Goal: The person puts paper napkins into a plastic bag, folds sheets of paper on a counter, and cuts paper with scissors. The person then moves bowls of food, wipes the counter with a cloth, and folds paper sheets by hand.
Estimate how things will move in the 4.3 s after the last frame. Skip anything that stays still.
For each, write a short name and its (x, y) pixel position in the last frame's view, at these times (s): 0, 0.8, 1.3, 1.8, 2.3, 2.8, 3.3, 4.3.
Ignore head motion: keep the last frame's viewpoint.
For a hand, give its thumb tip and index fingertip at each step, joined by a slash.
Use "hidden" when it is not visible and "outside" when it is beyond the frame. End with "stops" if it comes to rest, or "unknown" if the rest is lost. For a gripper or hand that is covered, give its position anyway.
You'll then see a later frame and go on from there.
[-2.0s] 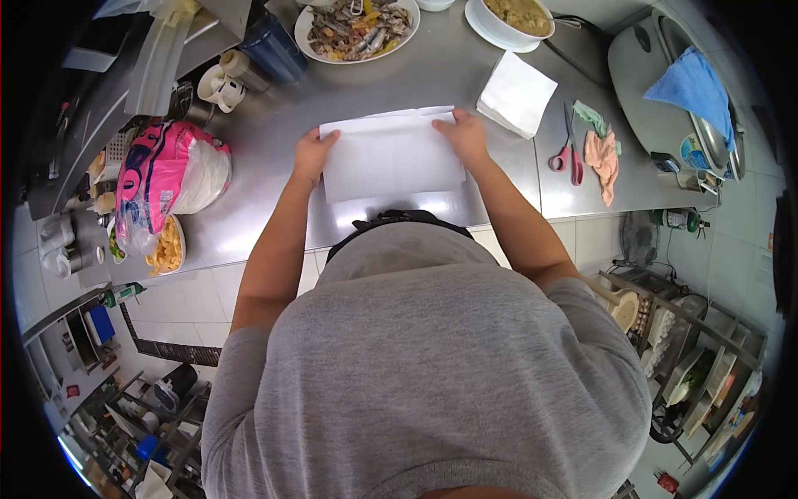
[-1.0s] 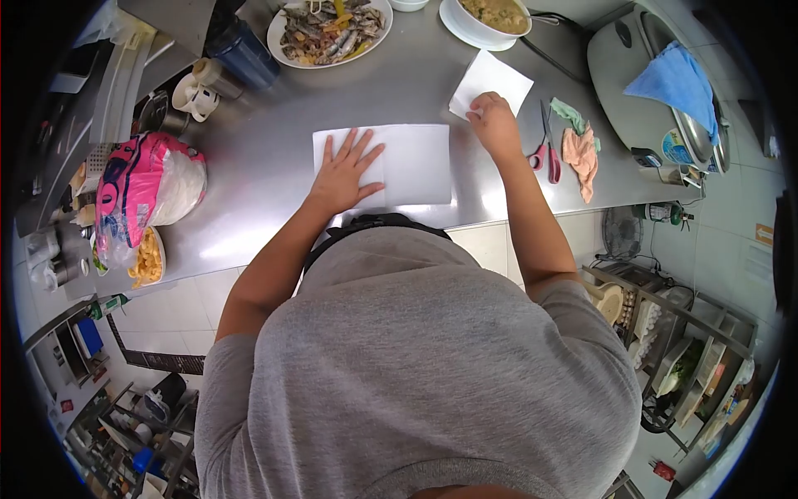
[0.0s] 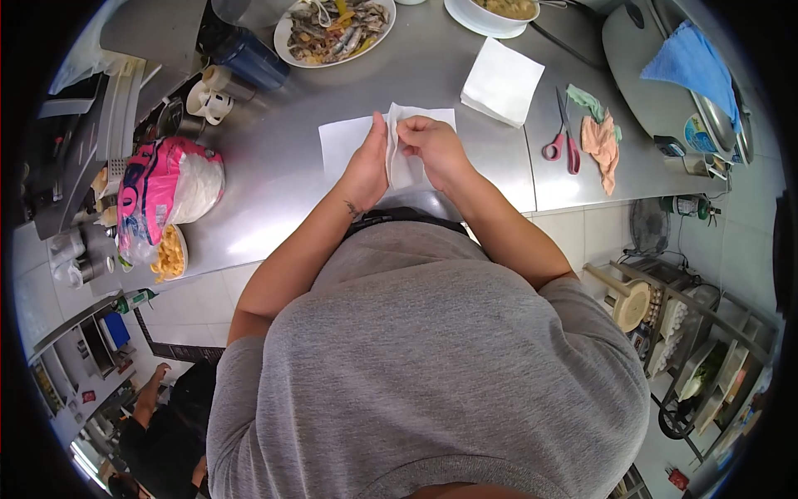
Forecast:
white paper napkin: (401, 147) (387, 163) (392, 152) (388, 130) (388, 127) (395, 121) (395, 121) hidden
white paper napkin: hidden hidden hidden hidden hidden (505, 69) (504, 68) (400, 143)
left hand: (379, 115)/(414, 123) (336, 143)/(335, 142) (339, 137)/(340, 139) (335, 117)/(327, 123) (337, 112)/(325, 124) (333, 119)/(311, 117) (374, 125)/(368, 109) (386, 135)/(372, 140)
right hand: (399, 123)/(396, 132) (437, 125)/(440, 115) (449, 117)/(454, 103) (445, 97)/(450, 87) (447, 90)/(453, 81) (478, 92)/(485, 83) (486, 83)/(484, 84) (424, 136)/(428, 121)

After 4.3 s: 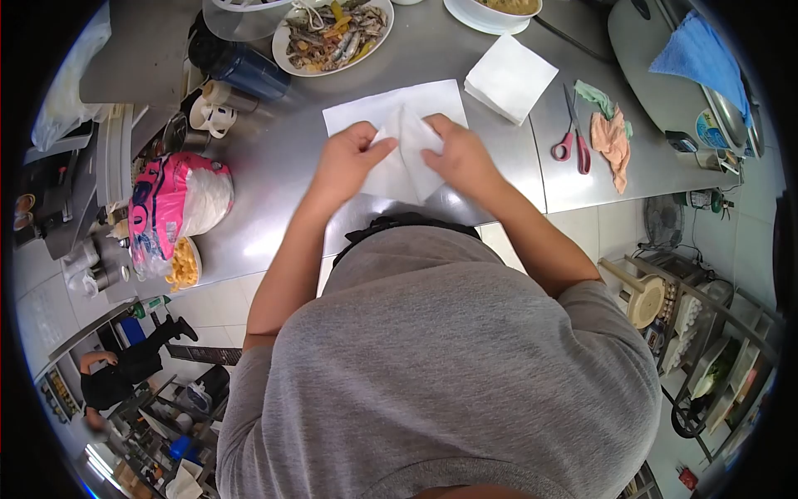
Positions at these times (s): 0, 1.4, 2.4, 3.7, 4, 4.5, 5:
white paper napkin: (403, 155) (394, 129) (392, 136) hidden hidden hidden hidden
white paper napkin: hidden hidden hidden (418, 152) (390, 153) (387, 128) (390, 128)
left hand: (388, 147)/(374, 152) (341, 105)/(327, 101) (374, 177)/(365, 153) (401, 142)/(401, 132) (341, 131)/(345, 121) (335, 110)/(326, 117) (338, 113)/(323, 120)
right hand: (427, 145)/(431, 129) (446, 121)/(461, 103) (408, 151)/(394, 105) (426, 115)/(429, 119) (437, 120)/(438, 116) (438, 98)/(448, 101) (437, 99)/(447, 99)

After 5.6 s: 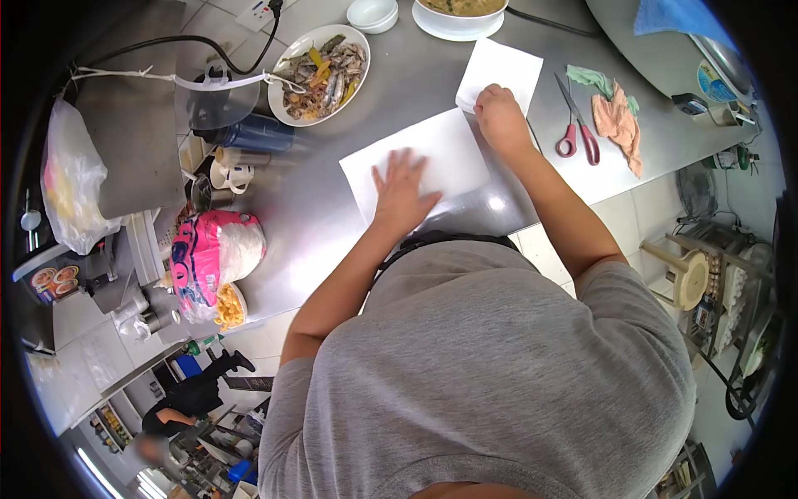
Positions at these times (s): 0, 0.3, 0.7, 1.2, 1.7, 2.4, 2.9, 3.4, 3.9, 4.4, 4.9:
white paper napkin: hidden hidden hidden (428, 127) (427, 184) (417, 172) (413, 169) (418, 168) (418, 168) hidden hidden
white paper napkin: hidden hidden hidden hidden hidden hidden hidden hidden (452, 121) (415, 153) (418, 194)
left hand: (445, 196)/(434, 167) (537, 281)/(537, 279) (539, 264)/(538, 256) (552, 275)/(544, 269) (422, 162)/(410, 125) (370, 170)/(368, 165) (365, 163)/(347, 159) (407, 155)/(393, 134) (429, 142)/(418, 129) (399, 147)/(401, 148) (400, 179)/(391, 161)
right hand: (481, 110)/(481, 106) (486, 112)/(481, 105) (479, 108)/(479, 106) (450, 105)/(449, 109) (433, 155)/(437, 142) (457, 130)/(464, 124) (454, 129)/(462, 125) (486, 108)/(485, 107) (459, 118)/(456, 117) (430, 170)/(438, 139) (445, 182)/(444, 168)

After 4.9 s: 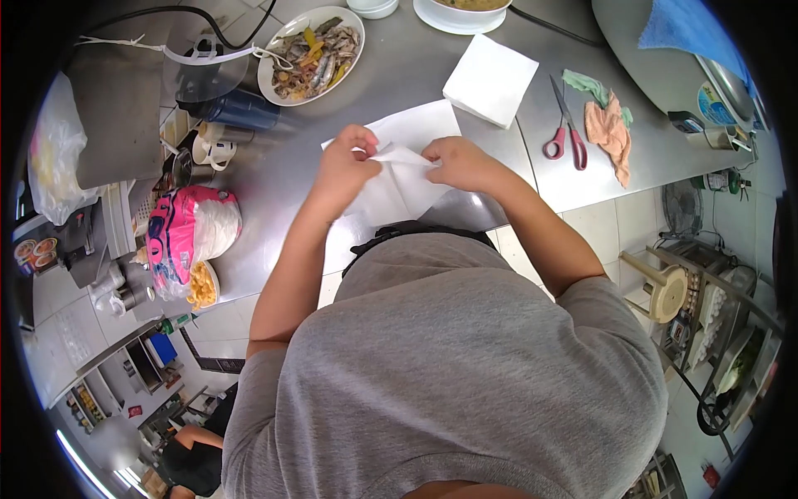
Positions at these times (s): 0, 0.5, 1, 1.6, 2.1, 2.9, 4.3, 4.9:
red-handled scissors: (566, 130) (566, 130) (566, 130) (566, 130) (566, 130) (566, 130) (539, 192) (355, 297)
stack of unfolded white napkins: (397, 135) (397, 135) (397, 135) (397, 135) (397, 135) (397, 135) (329, 216) (194, 321)
white paper napkin: (397, 182) (391, 147) (395, 156) (397, 155) hidden hidden hidden hidden
white paper napkin: hidden hidden hidden (488, 72) (424, 111) (403, 169) hidden hidden
left hand: (380, 165)/(371, 146) (332, 146)/(333, 145) (339, 155)/(336, 163) (393, 174)/(376, 140) (413, 143)/(402, 113) (357, 147)/(356, 139) (335, 184)/(330, 159) (235, 243)/(243, 211)
right hand: (425, 172)/(426, 158) (443, 120)/(446, 126) (445, 124)/(456, 129) (472, 106)/(474, 102) (426, 118)/(424, 120) (451, 131)/(452, 124) (542, 202)/(554, 198) (349, 346)/(364, 288)

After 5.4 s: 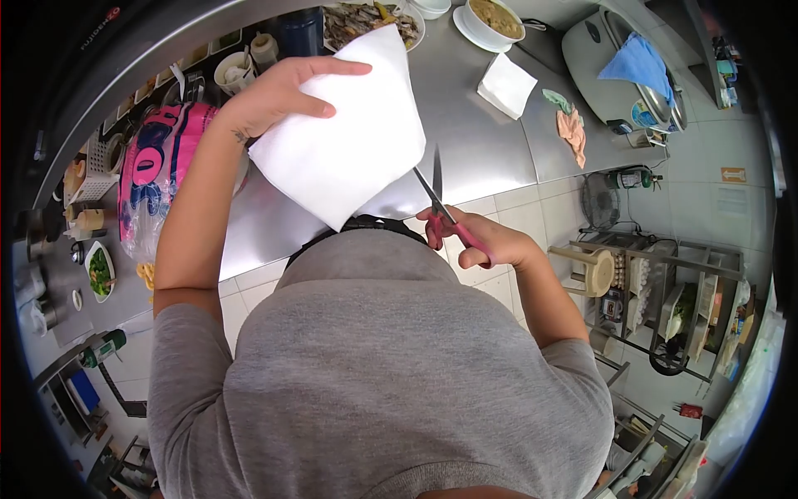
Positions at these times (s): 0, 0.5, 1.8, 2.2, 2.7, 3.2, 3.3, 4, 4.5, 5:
red-handled scissors: (440, 210) (432, 192) (426, 216) (411, 227) (403, 210) (425, 211) (433, 209) (502, 167) (487, 146) (486, 138)
stack of unfolded white napkins: (349, 131) (343, 123) (348, 163) (339, 191) (327, 179) (382, 186) (398, 185) (537, 160) (413, 198) (362, 100)
left hand: (334, 117)/(366, 74) (330, 111)/(373, 73) (331, 144)/(385, 101) (328, 168)/(385, 129) (338, 154)/(381, 116) (389, 175)/(424, 132) (405, 177)/(435, 132) (520, 159)/(510, 120) (374, 187)/(365, 152) (332, 122)/(311, 107)
right hand: (467, 270)/(421, 217) (461, 252)/(425, 210) (424, 278)/(426, 238) (408, 286)/(410, 244) (394, 264)/(407, 236) (427, 273)/(426, 242) (435, 267)/(436, 239) (521, 211)/(502, 189) (495, 164)/(498, 142) (430, 135)/(431, 106)

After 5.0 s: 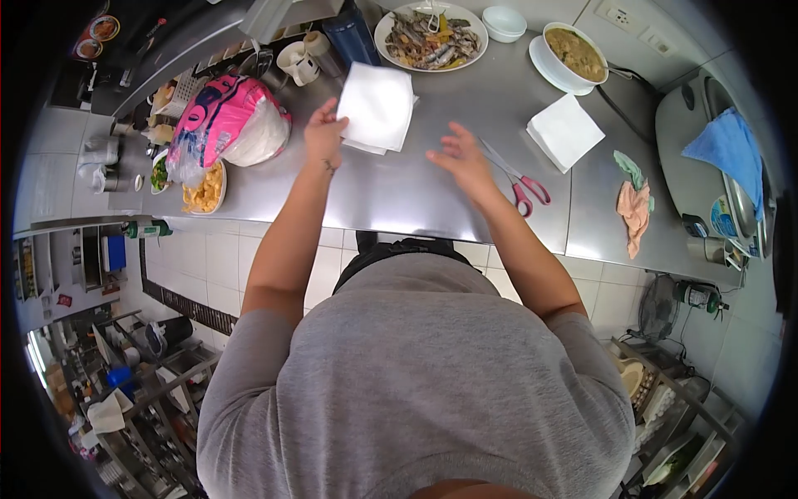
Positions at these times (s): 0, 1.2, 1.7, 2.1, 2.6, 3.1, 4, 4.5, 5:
stack of unfolded white napkins: (375, 107) (336, 129) (320, 130) (322, 125) (344, 116) (319, 133) (319, 133) (319, 133) hidden
white bowl of fried food: (204, 187) (204, 187) (204, 187) (204, 187) (204, 187) (204, 187) (185, 179) (173, 180) (158, 185)
white bowl of broccoli: (160, 172) (160, 172) (160, 172) (160, 172) (160, 172) (160, 172) (160, 172) (158, 174) (139, 172)
left hand: (349, 122)/(338, 103) (333, 145)/(334, 122) (317, 143)/(321, 126) (327, 150)/(325, 120) (337, 139)/(350, 119) (287, 218)/(289, 202) (161, 246)/(160, 238) (149, 193)/(157, 184) (132, 190)/(139, 182)
right hand: (427, 156)/(453, 129) (334, 147)/(346, 128) (323, 136)/(337, 126) (414, 147)/(433, 136) (444, 159)/(454, 148) (302, 194)/(302, 184) (203, 186)/(209, 174) (184, 191)/(191, 177) (161, 205)/(173, 191)

